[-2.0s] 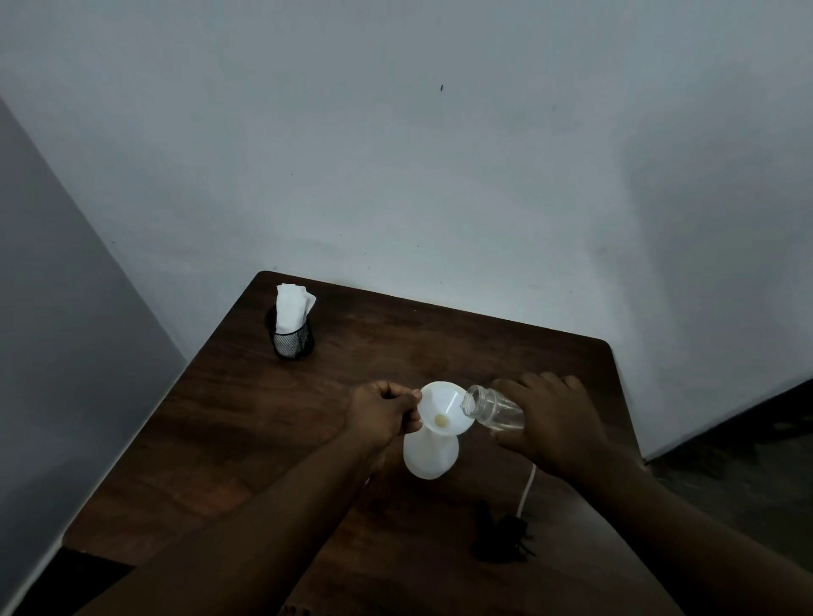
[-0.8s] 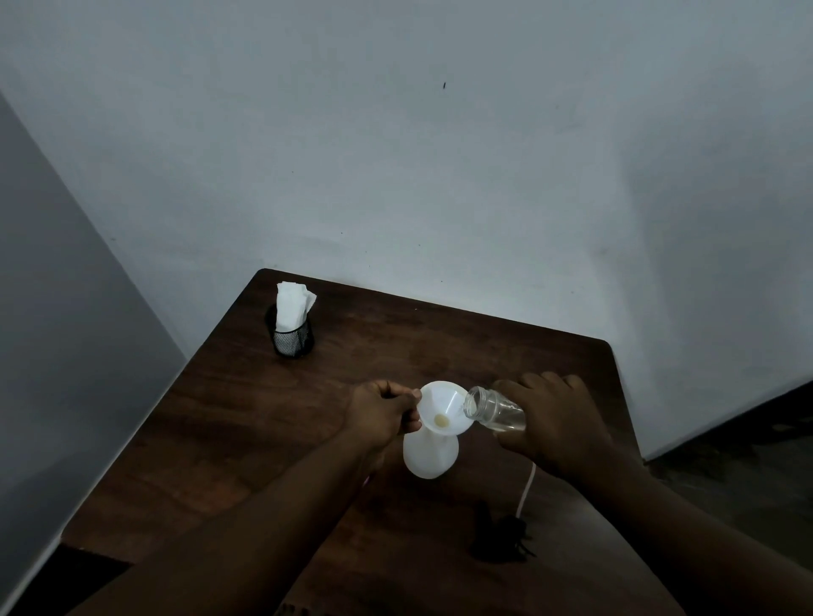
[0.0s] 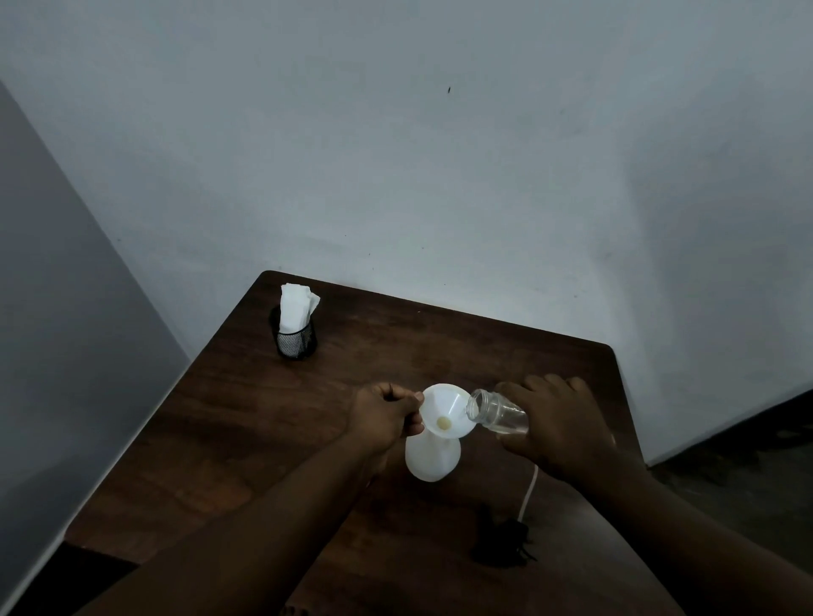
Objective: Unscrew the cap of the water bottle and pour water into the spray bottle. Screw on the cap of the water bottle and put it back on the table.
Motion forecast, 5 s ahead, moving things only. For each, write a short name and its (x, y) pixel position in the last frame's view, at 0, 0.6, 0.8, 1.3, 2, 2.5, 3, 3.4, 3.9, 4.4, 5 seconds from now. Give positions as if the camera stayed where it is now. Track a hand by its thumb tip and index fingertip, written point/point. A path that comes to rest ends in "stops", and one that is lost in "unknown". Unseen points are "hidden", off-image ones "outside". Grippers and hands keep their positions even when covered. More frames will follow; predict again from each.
clear water bottle: (520, 420) (523, 427) (523, 419) (530, 434) (544, 442) (559, 439) (568, 426) stops
purple bottle cap: hidden (363, 479) (363, 479) (427, 439) (550, 362) (568, 375) (571, 357) (579, 359) stops
left hand: (419, 399)/(417, 401) (417, 384)/(413, 404) (372, 386)/(380, 409) (377, 480)/(385, 453) (562, 388)/(528, 347) (581, 409)/(583, 348) (576, 375)/(565, 336) (578, 392)/(585, 336) (589, 379)/(579, 328) (587, 397)/(584, 328) (590, 368)/(567, 340)
right hand: (503, 445)/(503, 396) (494, 422)/(506, 390) (500, 410)/(518, 393) (507, 425)/(524, 403) (517, 416)/(533, 384) (524, 412)/(540, 380) (530, 403)/(550, 364) stops

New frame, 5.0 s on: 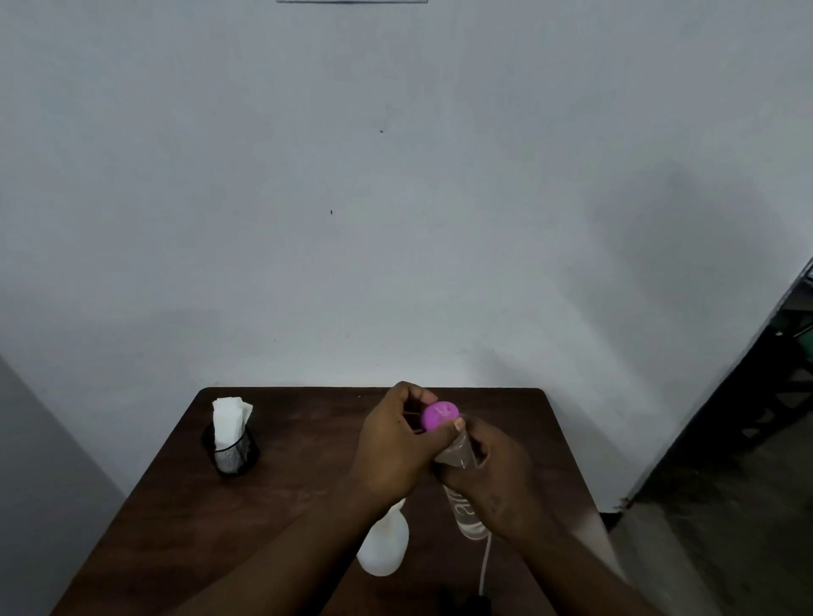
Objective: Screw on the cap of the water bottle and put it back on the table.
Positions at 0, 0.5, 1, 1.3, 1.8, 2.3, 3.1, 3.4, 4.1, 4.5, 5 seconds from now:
clear water bottle: (462, 483) (465, 483) (467, 485) (471, 486) (481, 488) (480, 484) (479, 488) (473, 488) (353, 389) (309, 402) (305, 422)
purple bottle cap: (441, 417) (447, 419) (446, 424) (453, 424) (468, 429) (468, 427) (465, 433) (461, 430) (349, 348) (305, 361) (298, 383)
left hand: (460, 421)/(440, 401) (466, 437)/(451, 395) (471, 435)/(447, 403) (483, 432)/(449, 405) (483, 457)/(468, 399) (499, 438)/(448, 396) (495, 466)/(453, 391) (487, 446)/(466, 420) (347, 364)/(345, 339) (303, 375)/(298, 358) (296, 398)/(290, 379)
right hand: (429, 466)/(438, 430) (430, 468)/(443, 427) (435, 474)/(446, 439) (438, 474)/(449, 431) (449, 477)/(460, 434) (451, 474)/(462, 430) (451, 479)/(458, 437) (445, 479)/(453, 432) (338, 388)/(341, 353) (302, 396)/(303, 369) (298, 416)/(298, 386)

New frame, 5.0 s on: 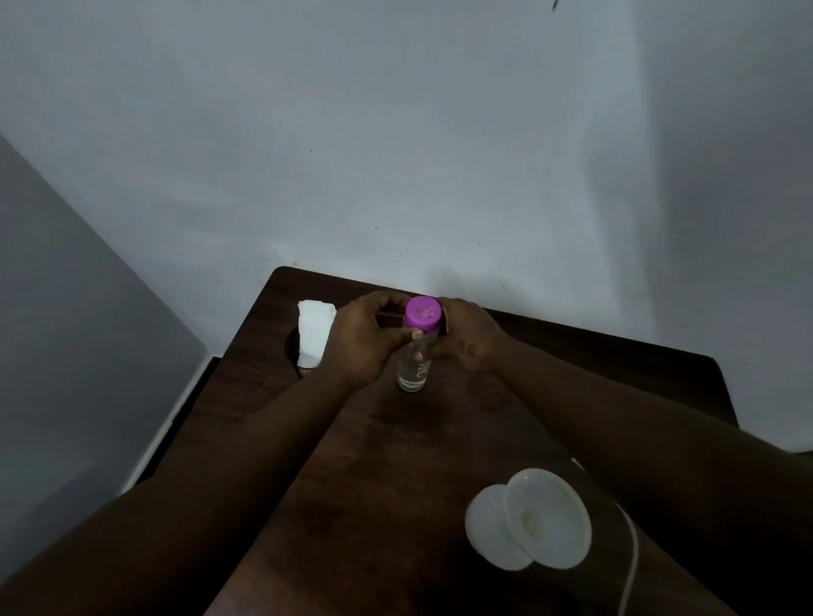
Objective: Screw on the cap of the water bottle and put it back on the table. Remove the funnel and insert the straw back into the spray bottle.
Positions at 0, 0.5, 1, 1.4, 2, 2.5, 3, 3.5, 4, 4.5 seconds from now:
white plastic funnel: (547, 518) (547, 518) (547, 518) (571, 530) (554, 448) (504, 385) (496, 388) stops
left hand: (419, 336)/(413, 307) (412, 350)/(397, 315) (471, 523)/(518, 499) (505, 533)/(525, 508) (506, 432)/(511, 417) (479, 384)/(471, 365) (481, 389)/(475, 377) (471, 425)/(468, 416) (475, 541)/(476, 547) outside
right hand: (416, 355)/(415, 309) (466, 372)/(464, 327) (613, 545)/(592, 510) (599, 548)/(587, 517) (574, 452)/(575, 412) (518, 377)/(522, 390) (509, 373)/(517, 392) (616, 491)/(622, 495) outside outside

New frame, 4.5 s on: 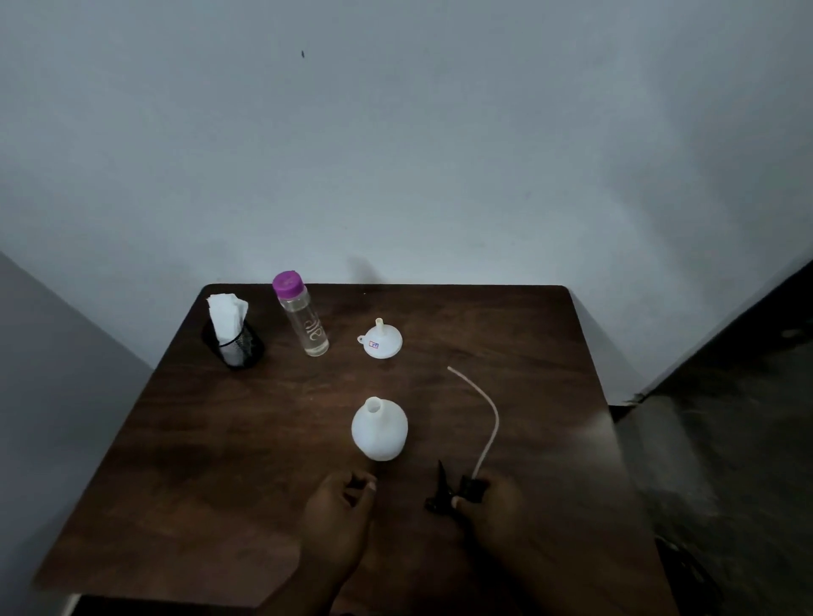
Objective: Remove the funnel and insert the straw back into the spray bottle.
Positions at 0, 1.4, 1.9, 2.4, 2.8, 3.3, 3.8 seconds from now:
black spray head with tube: (459, 495) (509, 452) (498, 441) (488, 431) (494, 433) (429, 400) (370, 396)
left hand: (373, 483)/(372, 485) (370, 367)/(376, 365) (371, 382)/(369, 384) (359, 362)/(364, 355) (365, 383)/(366, 386) (377, 410)/(373, 399) (374, 418)/(362, 400)
right hand: (450, 506)/(464, 494) (503, 483)/(483, 449) (481, 473)/(478, 425) (464, 458)/(462, 416) (462, 446)/(468, 415) (400, 412)/(393, 388) (360, 405)/(358, 384)

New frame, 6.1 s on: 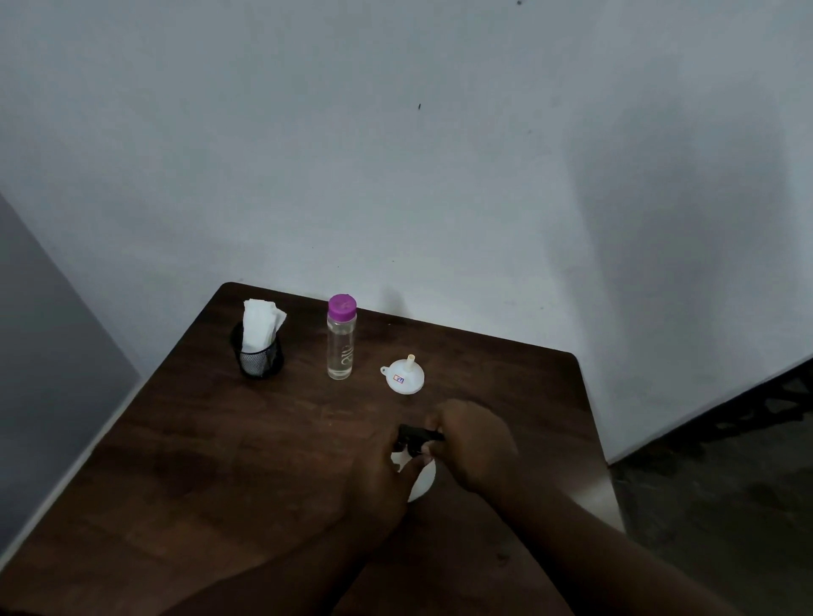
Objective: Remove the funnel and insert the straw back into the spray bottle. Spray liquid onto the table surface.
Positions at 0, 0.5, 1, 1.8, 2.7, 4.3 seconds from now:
white spray bottle body: hidden (420, 478) (421, 476) (422, 479) (426, 514) (333, 607)
black spray head with tube: (417, 438) (416, 441) (416, 440) (416, 440) (437, 460) (309, 495)
right hand: (421, 440)/(429, 425) (421, 436)/(429, 422) (423, 434)/(426, 421) (421, 434)/(423, 423) (439, 463)/(439, 450) (290, 489)/(299, 503)

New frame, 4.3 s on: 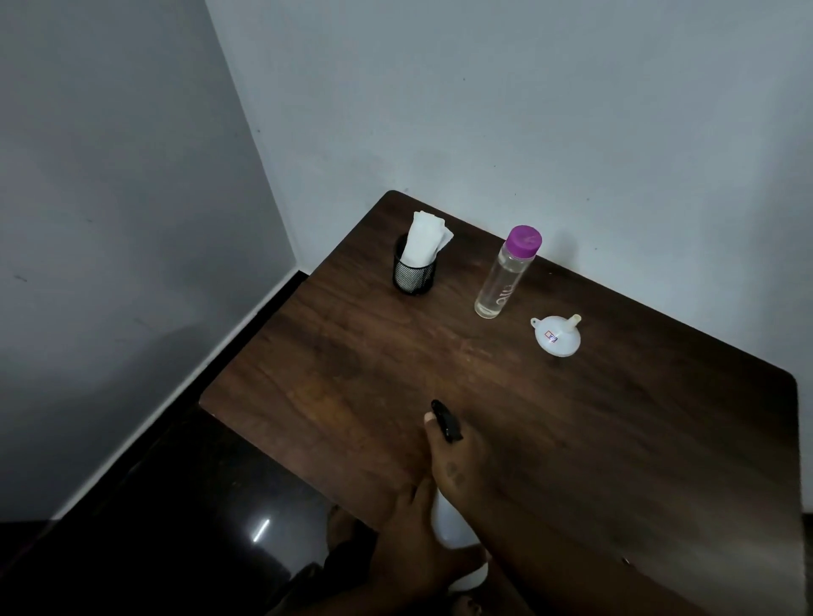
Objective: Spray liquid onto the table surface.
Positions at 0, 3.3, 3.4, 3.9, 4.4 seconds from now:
white spray bottle body: (457, 535) hidden outside outside (537, 583)
black spray head with tube: (446, 422) hidden hidden hidden (526, 454)

